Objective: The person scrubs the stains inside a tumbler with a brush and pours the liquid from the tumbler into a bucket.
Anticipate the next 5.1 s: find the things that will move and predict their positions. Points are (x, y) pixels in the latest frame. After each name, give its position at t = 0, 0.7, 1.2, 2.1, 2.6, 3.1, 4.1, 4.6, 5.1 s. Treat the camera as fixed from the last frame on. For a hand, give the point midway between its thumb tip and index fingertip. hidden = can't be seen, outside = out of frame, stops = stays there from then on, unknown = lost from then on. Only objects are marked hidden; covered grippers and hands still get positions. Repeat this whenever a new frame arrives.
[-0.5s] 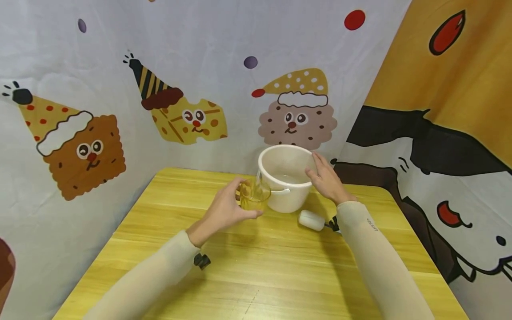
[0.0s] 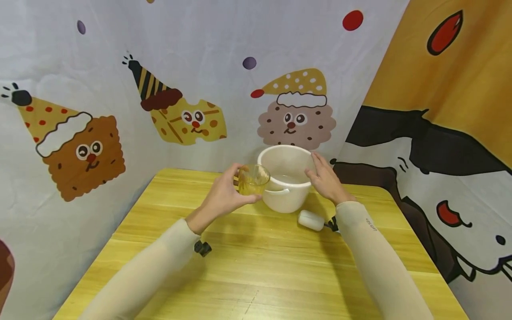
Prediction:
yellow transparent tumbler: (253, 180) (257, 164) (260, 155) (262, 147) (268, 144) (273, 142) (277, 144) (279, 148) (283, 150)
left hand: (256, 184) (260, 166) (263, 156) (263, 148) (270, 145) (274, 143) (279, 146) (282, 146) (286, 141)

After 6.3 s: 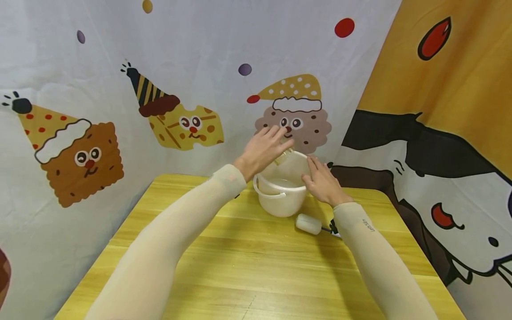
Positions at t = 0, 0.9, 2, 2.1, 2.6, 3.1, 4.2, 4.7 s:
yellow transparent tumbler: (281, 154) (279, 153) (276, 151) (275, 151) (272, 152) (267, 154) (254, 168) (246, 177)
left hand: (283, 145) (281, 149) (278, 152) (277, 152) (274, 153) (269, 154) (256, 170) (250, 180)

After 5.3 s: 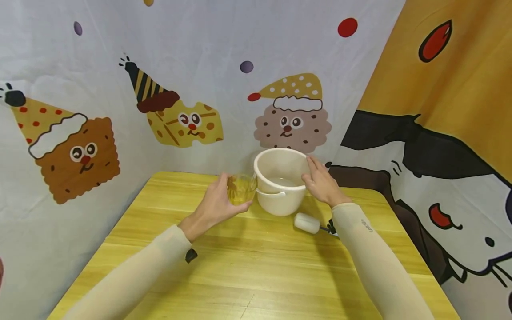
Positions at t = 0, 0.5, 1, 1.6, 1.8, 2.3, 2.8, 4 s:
yellow transparent tumbler: (242, 188) (242, 201) (242, 210) (246, 218) (246, 220) (246, 223) stops
left hand: (244, 192) (244, 203) (244, 213) (248, 221) stops

